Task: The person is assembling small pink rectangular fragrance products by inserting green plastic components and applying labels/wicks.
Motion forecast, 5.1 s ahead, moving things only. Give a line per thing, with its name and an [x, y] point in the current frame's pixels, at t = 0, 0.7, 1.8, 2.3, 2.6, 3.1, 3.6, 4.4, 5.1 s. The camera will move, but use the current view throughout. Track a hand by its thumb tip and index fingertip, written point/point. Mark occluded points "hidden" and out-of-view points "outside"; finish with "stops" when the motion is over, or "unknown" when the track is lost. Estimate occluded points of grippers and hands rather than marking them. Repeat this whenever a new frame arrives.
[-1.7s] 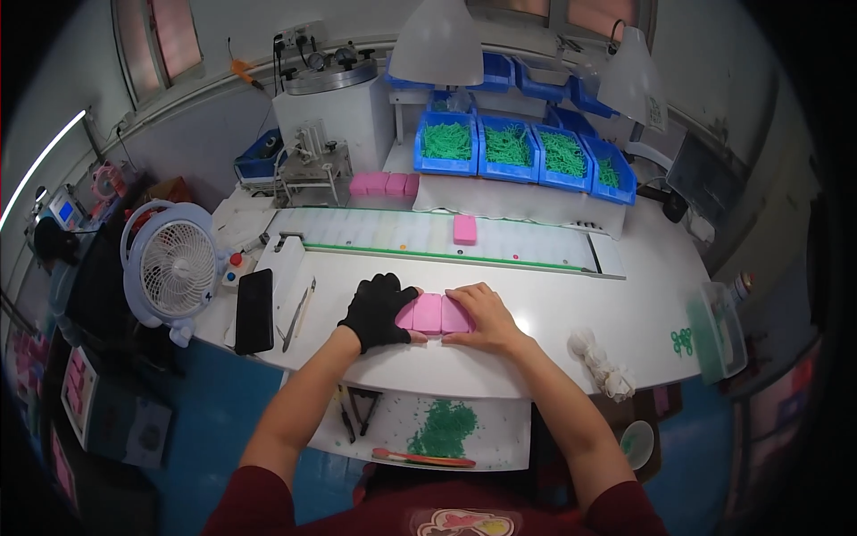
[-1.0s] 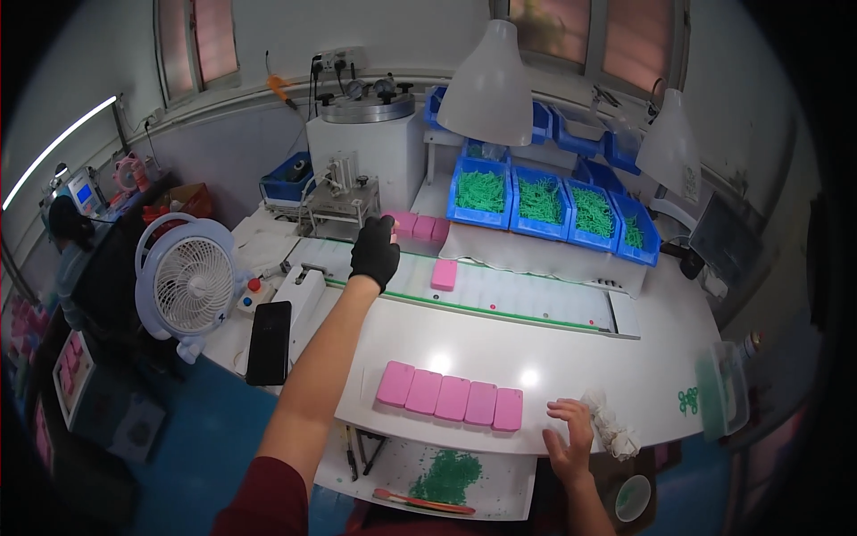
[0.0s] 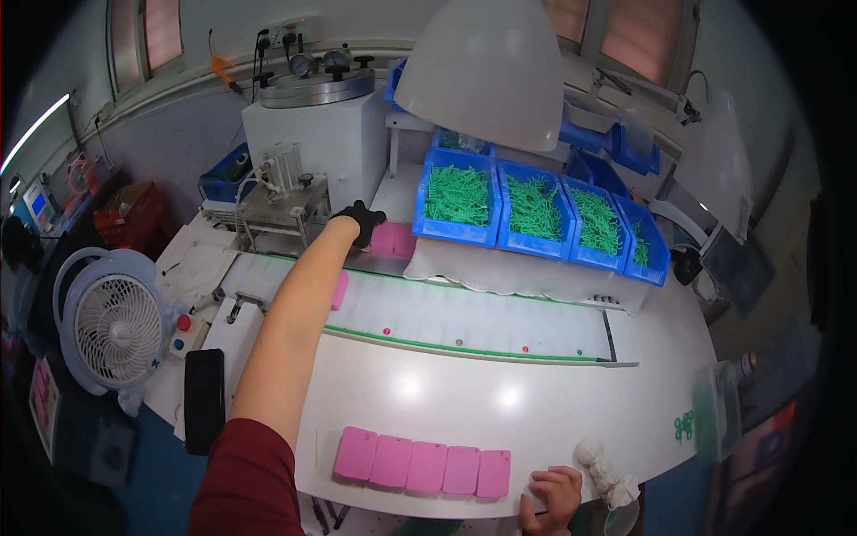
pink rubber mold: [493, 473] [493, 473] [445, 523] [459, 514] [458, 511] [474, 515] [463, 523] [438, 522] [427, 527]
pink rubber mold: [379, 237] [385, 240] [400, 259] stops
green looped plastic piece: hidden hidden hidden hidden hidden hidden [470, 527] [447, 525] [435, 531]
left hand: [369, 257]/[380, 219] [369, 261]/[367, 232] outside/[458, 517] outside/[446, 511] [459, 530]/[457, 517] [472, 530]/[467, 519] outside/[466, 527] outside/[439, 520] outside/[417, 524]
right hand: [529, 495]/[539, 484] [513, 494]/[534, 475] [491, 534]/[472, 526] [469, 531]/[469, 508] [471, 531]/[470, 509] [484, 525]/[486, 510] [486, 519]/[466, 510] [463, 526]/[460, 524] [476, 526]/[468, 518]

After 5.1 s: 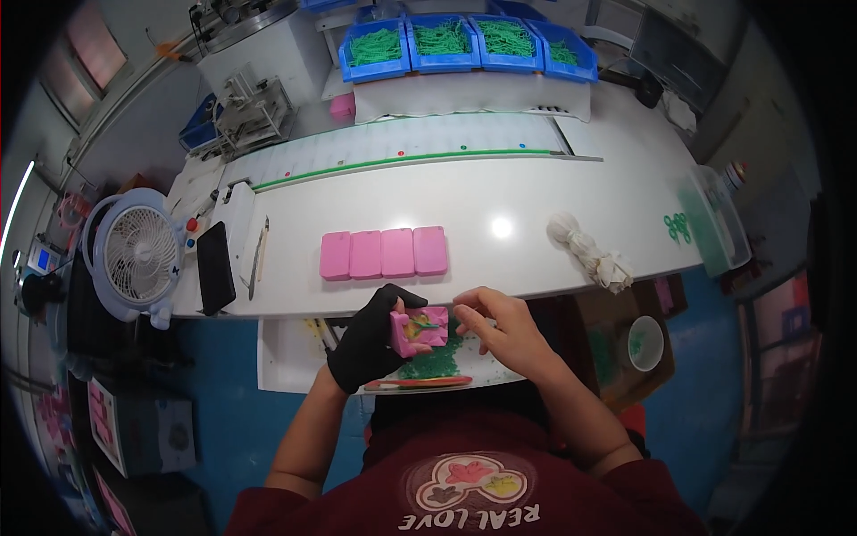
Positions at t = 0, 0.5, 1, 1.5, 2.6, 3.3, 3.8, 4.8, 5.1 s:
pink rubber mold: [419, 328] [400, 323] [386, 310] [404, 316] [407, 285] [380, 285] [431, 286] [426, 274] [426, 274]
pink rubber mold: [430, 249] [430, 249] [430, 249] [430, 249] [430, 249] [430, 249] [437, 245] [434, 232] [434, 232]
pink rubber mold: [398, 252] [398, 252] [398, 252] [398, 252] [398, 252] [398, 252] [405, 232] stops
green looped plastic piece: [423, 326] [427, 327] [420, 315] [435, 318] [440, 279] [469, 255] [479, 260] [448, 320] [446, 321]
left hand: [432, 354]/[403, 317] [348, 324]/[423, 302] [346, 302]/[410, 295] [384, 313]/[421, 299] [391, 275]/[415, 261] [388, 274]/[405, 263] [454, 307]/[416, 274] [439, 328]/[442, 315] [439, 329]/[442, 315]
right hand: [461, 312]/[456, 310] [446, 315]/[439, 317] [457, 291]/[448, 292] [460, 292]/[462, 296] [453, 275]/[454, 287] [484, 255]/[479, 271] [495, 259]/[489, 273] [459, 325]/[468, 320] [459, 325]/[467, 318]

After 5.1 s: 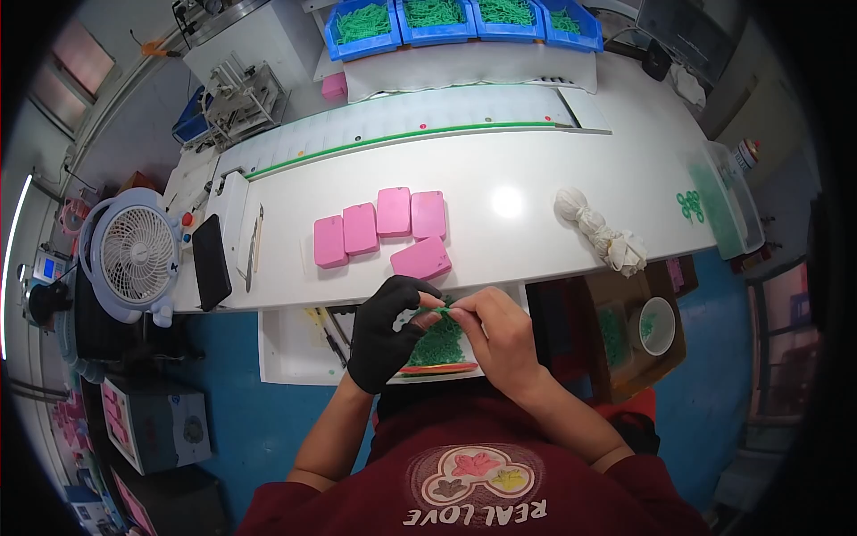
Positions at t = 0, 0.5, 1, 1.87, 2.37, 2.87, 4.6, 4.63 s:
green looped plastic piece: [441, 311] [440, 312] [437, 313] [439, 311] [438, 311] [436, 314] [489, 340] [487, 342]
left hand: [434, 318]/[436, 305] [435, 319]/[431, 300] [433, 322]/[435, 307] [435, 326]/[432, 309] [434, 327]/[431, 309] [434, 326]/[431, 309] [480, 353]/[476, 328] [478, 353]/[474, 331]
right hand: [454, 315]/[463, 309] [460, 310]/[456, 310] [456, 309]/[449, 312] [457, 309]/[455, 304] [456, 310]/[454, 305] [453, 313]/[452, 308] [505, 341]/[510, 336] [504, 341]/[508, 337]

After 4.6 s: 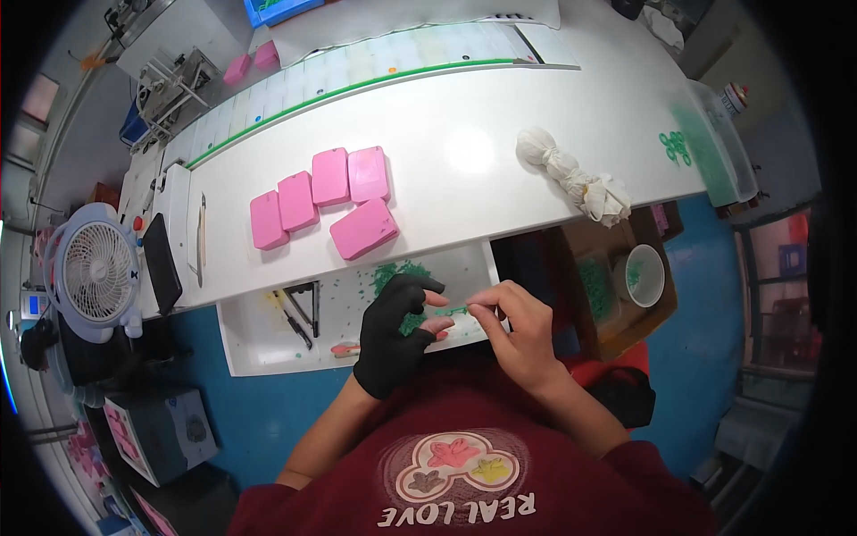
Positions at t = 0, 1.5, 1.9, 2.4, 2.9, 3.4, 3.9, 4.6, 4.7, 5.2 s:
pink rubber mold: [363, 229] [363, 229] [363, 229] [367, 233] [368, 270] [370, 273] [392, 246] [408, 225] stops
white cloth powder pouch: [572, 176] [572, 176] [572, 176] [572, 176] [572, 176] [572, 176] [572, 176] [540, 169] [497, 174] [486, 204]
left hand: [448, 325]/[440, 301] [398, 312]/[388, 296] [348, 278]/[327, 259] [386, 254]/[352, 215] [394, 258]/[349, 246] [381, 247]/[357, 245] [396, 247]/[380, 223] [415, 247]/[382, 218] stops
right hand: [475, 310]/[479, 304] [730, 158]/[733, 159] [721, 149]/[716, 140] [420, 229]/[418, 227] [397, 247]/[389, 258] [395, 253]/[388, 253] [411, 219]/[408, 215] [558, 207]/[554, 157] [518, 220]/[516, 160] [513, 230]/[496, 191]

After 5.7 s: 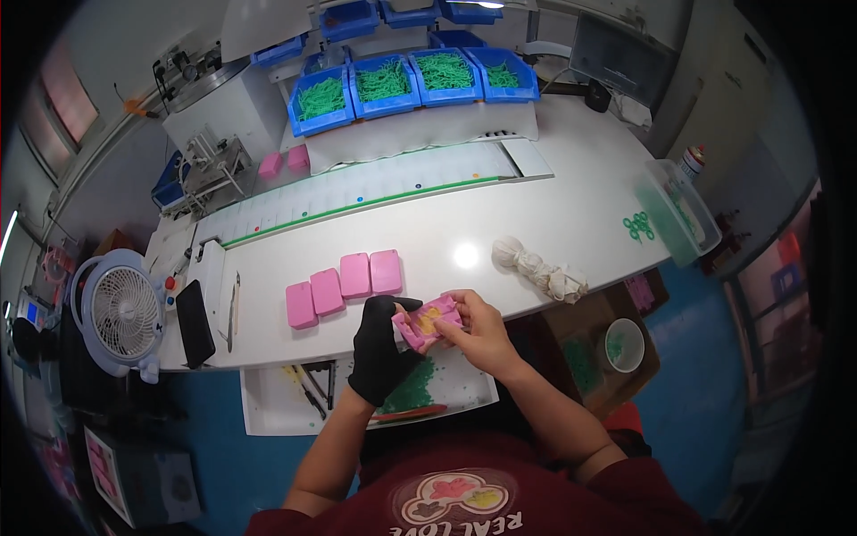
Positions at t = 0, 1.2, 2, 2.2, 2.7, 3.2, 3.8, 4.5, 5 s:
pink rubber mold: [428, 323] [389, 340] [382, 340] [397, 331] [334, 162] [240, 216] stops
pink rubber mold: [386, 272] [386, 272] [386, 272] [386, 272] [386, 272] [386, 272] [390, 316] [411, 321] [414, 325]
left hand: [433, 339]/[404, 320] [394, 345]/[392, 338] [407, 341]/[399, 321] [428, 370]/[426, 315] [351, 212]/[341, 182] [367, 255]/[352, 207] [412, 338]/[396, 287] [410, 340]/[404, 328] [409, 341]/[401, 314]
right hand: [433, 324]/[440, 299] [410, 356]/[412, 335] [413, 347]/[415, 329] [423, 329]/[425, 319] [480, 286]/[478, 282] [479, 283]/[479, 281] [445, 304]/[440, 309] [415, 333]/[412, 316] [418, 331]/[412, 316]

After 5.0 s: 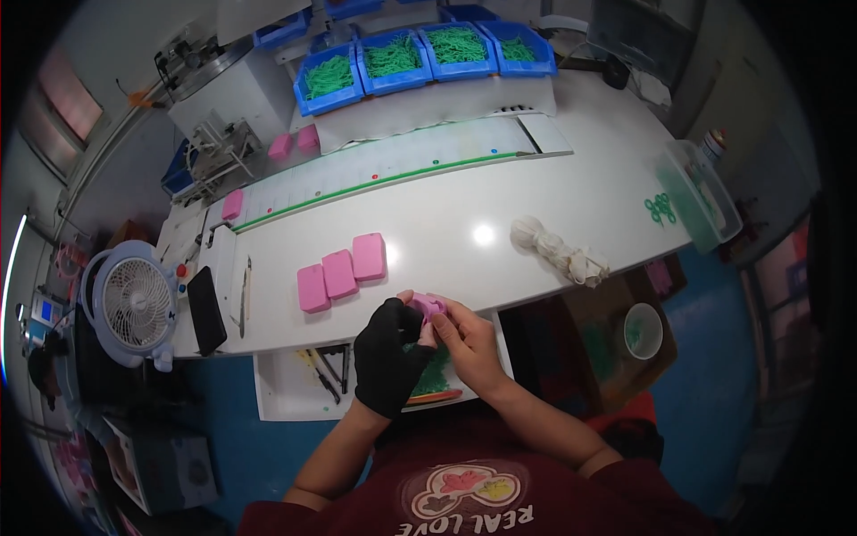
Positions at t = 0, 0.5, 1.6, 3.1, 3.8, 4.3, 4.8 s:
pink rubber mold: [428, 310] [427, 307] [430, 309] [379, 311] [389, 312] [403, 291] [403, 291]
green comb-shaped plastic piece: hidden hidden [438, 307] [404, 319] [431, 301] [453, 281] [418, 307]
left hand: [423, 326]/[415, 298] [420, 325]/[429, 300] [392, 323]/[399, 295] [342, 305]/[396, 291] [415, 314]/[382, 297] [436, 306]/[387, 277] [432, 312]/[431, 304]
right hand: [433, 316]/[427, 300] [434, 315]/[433, 293] [448, 305]/[440, 292] [419, 335]/[424, 320] [441, 307]/[436, 315] [468, 286]/[460, 288] [444, 312]/[447, 306]

